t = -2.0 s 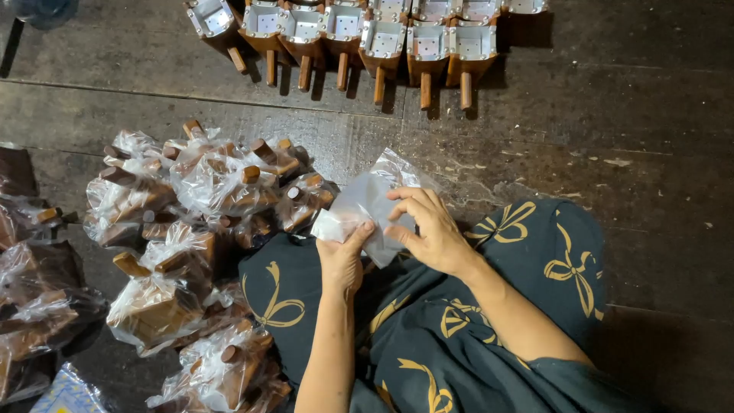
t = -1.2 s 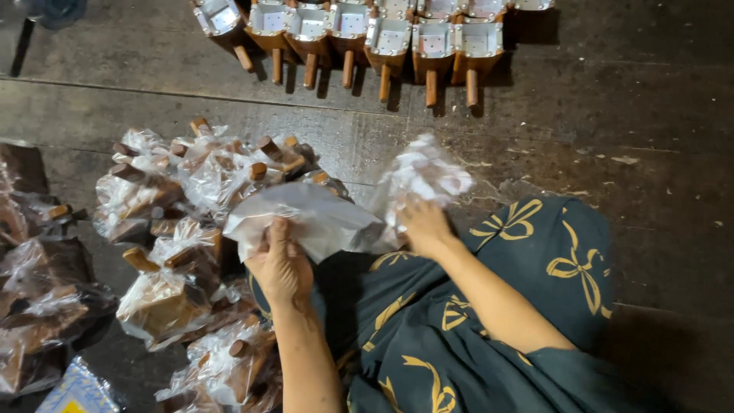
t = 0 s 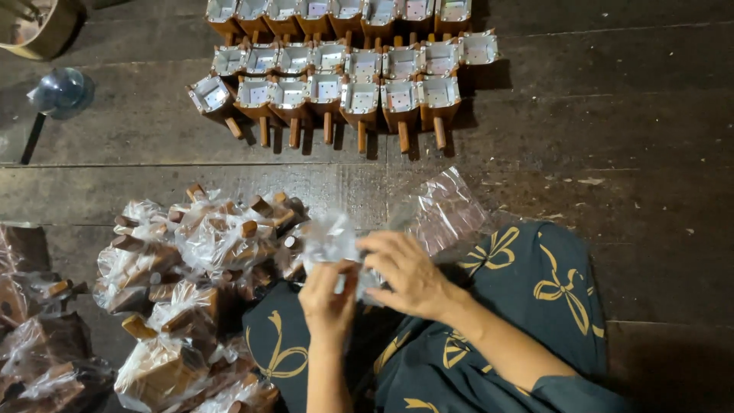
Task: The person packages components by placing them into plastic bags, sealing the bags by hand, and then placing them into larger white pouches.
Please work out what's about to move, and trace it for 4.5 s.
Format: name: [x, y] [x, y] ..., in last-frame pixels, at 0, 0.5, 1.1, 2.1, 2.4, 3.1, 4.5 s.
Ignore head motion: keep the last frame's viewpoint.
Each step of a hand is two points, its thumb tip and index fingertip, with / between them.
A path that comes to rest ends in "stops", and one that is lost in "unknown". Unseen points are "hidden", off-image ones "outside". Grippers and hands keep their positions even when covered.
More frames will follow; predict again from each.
clear plastic bag: [336, 250] [363, 245] [386, 251] [377, 259] [359, 250] [351, 284] [388, 261]
wooden component with metal top and peg: [439, 102] [439, 102] [439, 102] [432, 146] [406, 291] [380, 279] [380, 260]
left hand: [351, 268]/[354, 267] [316, 263]/[301, 257] [352, 273]/[352, 271] [344, 266]/[339, 265] [352, 268]/[350, 267] [350, 283]/[356, 286] [363, 278]/[362, 283]
right hand: [360, 289]/[365, 266] [414, 230]/[394, 216] [439, 191]/[442, 181] [461, 185]/[468, 166] [449, 310]/[426, 242] [427, 292]/[418, 236] [426, 245]/[432, 248]

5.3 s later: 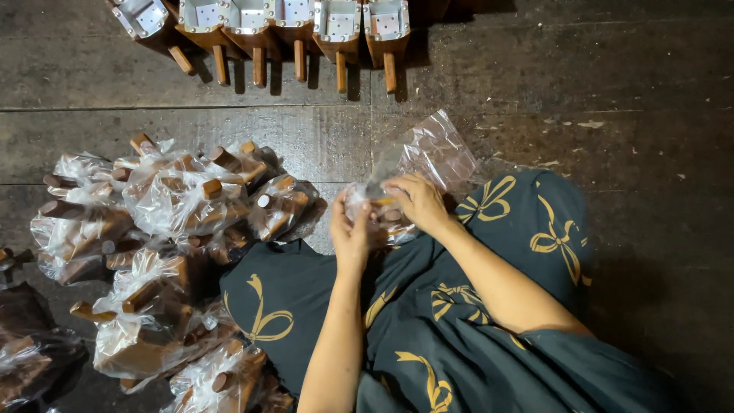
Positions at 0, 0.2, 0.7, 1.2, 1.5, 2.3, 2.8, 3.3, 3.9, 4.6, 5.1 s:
clear plastic bag: [384, 212] [384, 216] [386, 215] [382, 227] [380, 227] [377, 222] [380, 222] [383, 222] [386, 224] [388, 228] [389, 232]
wooden component with metal top and peg: [387, 216] [391, 221] [391, 226] [391, 231] [389, 231] [379, 223] [380, 224] [387, 225] [392, 231] stops
left hand: [361, 206]/[350, 193] [376, 208]/[371, 189] [375, 216]/[360, 193] [363, 210]/[351, 197] [367, 213]/[358, 195] [344, 225]/[342, 225] [351, 221]/[348, 225] [371, 216]/[373, 211] [376, 219]/[367, 200] [371, 219]/[367, 212] [375, 216]/[377, 214]
right hand: [388, 192]/[384, 188] [376, 201]/[373, 181] [383, 190]/[378, 176] [382, 223]/[385, 221] [379, 223]/[374, 212] [411, 199]/[407, 197] [421, 202]/[418, 203] [384, 192]/[379, 192] [379, 201]/[373, 193] [385, 212]/[386, 210] [381, 213]/[384, 214]

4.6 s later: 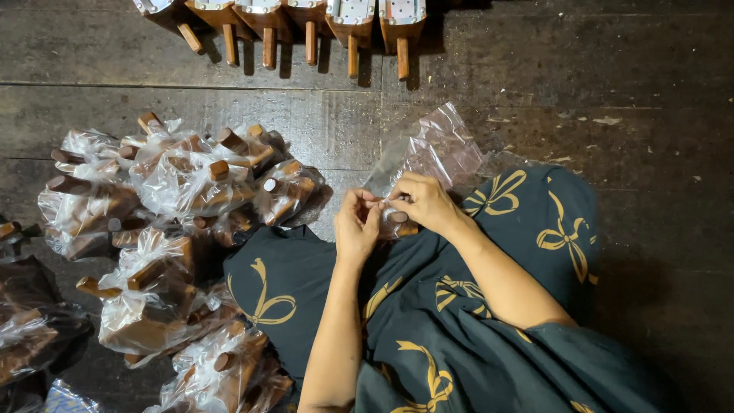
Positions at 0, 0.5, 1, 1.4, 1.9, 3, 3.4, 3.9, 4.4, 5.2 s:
clear plastic bag: [392, 218] [393, 221] [387, 218] [396, 208] [349, 235] hidden hidden hidden hidden hidden
clear plastic bag: [436, 147] [436, 147] [436, 147] [436, 147] [436, 147] [422, 166] [419, 174] [414, 177] [386, 176] [358, 213]
wooden component with metal top and peg: [397, 223] [399, 225] [392, 223] [398, 217] [352, 237] hidden hidden hidden hidden hidden
left hand: [375, 208]/[372, 201] [380, 205]/[382, 203] [373, 207]/[365, 206] [376, 225]/[379, 209] [351, 244]/[340, 231] outside [185, 385]/[161, 372] [362, 191]/[392, 197] [356, 195]/[366, 184] [394, 211]/[381, 200]
right hand: [390, 201]/[391, 199] [386, 203]/[389, 204] [396, 203]/[398, 200] [419, 195]/[409, 174] [433, 181]/[426, 169] [424, 182]/[452, 147] [451, 164]/[461, 162] [446, 170]/[453, 172] [438, 165]/[446, 170] [382, 202]/[391, 207]

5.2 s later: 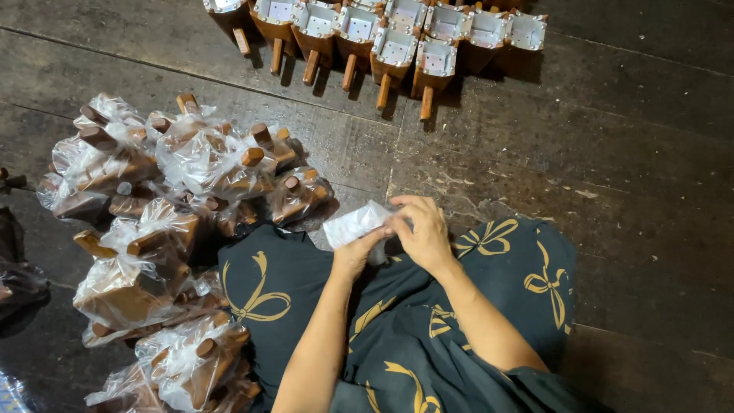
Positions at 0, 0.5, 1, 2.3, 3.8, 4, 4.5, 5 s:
clear plastic bag: [361, 226] [389, 207] [386, 213] [387, 211] [413, 182] [422, 175] [409, 188] [390, 205]
wooden component with metal top and peg: [434, 68] [434, 68] [434, 68] [434, 68] [412, 282] [422, 265] [429, 247] [428, 232]
left hand: [396, 231]/[384, 219] [353, 208]/[351, 207] [350, 211]/[341, 204] [362, 229]/[361, 227] [360, 198]/[390, 177] [367, 220]/[407, 213] [364, 203]/[369, 206] [371, 212]/[371, 213]
right hand: [388, 218]/[395, 225] [439, 206]/[449, 188] [418, 206]/[412, 210] [431, 145]/[447, 131] [428, 282]/[443, 198] [435, 267]/[432, 202] [440, 267]/[446, 190] [429, 257]/[433, 221]

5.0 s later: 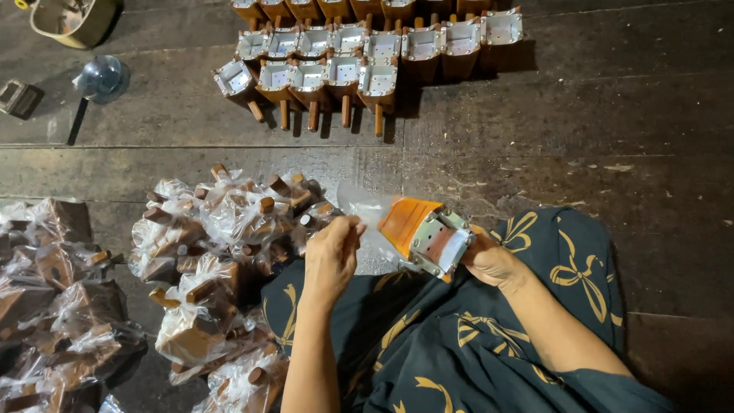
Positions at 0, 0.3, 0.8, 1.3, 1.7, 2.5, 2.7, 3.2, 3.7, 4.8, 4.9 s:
clear plastic bag: [369, 218] [372, 227] [383, 232] [418, 241] [420, 238] [409, 239] [408, 238] [401, 240] [398, 243] [398, 253] [398, 253]
wooden component with metal top and peg: [425, 235] [409, 248] [410, 226] [427, 235] [424, 236] [414, 236] [411, 235] [406, 237] [402, 246] [404, 254] [404, 254]
left hand: [364, 227]/[365, 228] [365, 223]/[372, 229] [398, 245]/[402, 256] [398, 250]/[401, 250] [405, 260]/[404, 257] [370, 246]/[368, 237] [376, 251]/[374, 244] [361, 223]/[367, 225] [376, 224]/[372, 212] [392, 236]/[380, 219] [392, 235]/[379, 215]
right hand: [440, 259]/[436, 224] [432, 262]/[421, 222] [428, 240]/[438, 209] [430, 250]/[447, 205] [453, 228]/[456, 231] [451, 228]/[447, 217] [444, 225]/[443, 210] [415, 214]/[416, 205] [402, 222]/[402, 217] [403, 244]/[399, 242] [404, 241]/[401, 242]

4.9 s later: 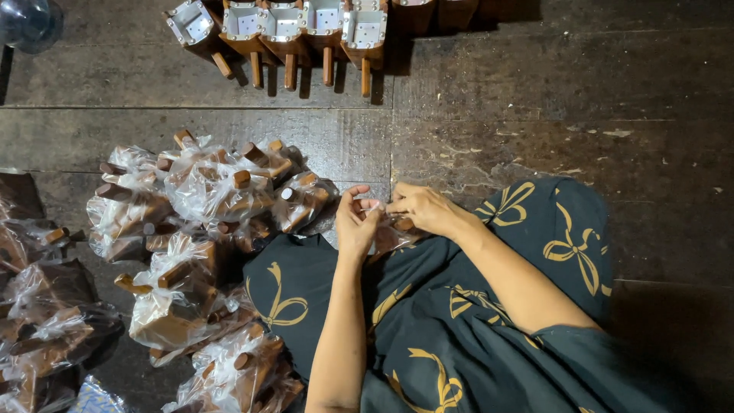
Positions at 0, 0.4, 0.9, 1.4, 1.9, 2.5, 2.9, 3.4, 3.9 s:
left hand: [381, 210]/[367, 188] [373, 208]/[374, 198] [352, 216]/[351, 204] [347, 220]/[351, 218] [370, 201]/[373, 198] [367, 193]/[370, 176] [384, 207]/[370, 185] [388, 211]/[371, 195] [380, 211]/[374, 187]
right hand: [394, 217]/[391, 218] [386, 224]/[395, 217] [415, 203]/[406, 202] [431, 209]/[425, 211] [386, 191]/[390, 185] [383, 209]/[380, 205] [390, 189]/[383, 182] [390, 211]/[393, 213] [386, 204]/[387, 204]

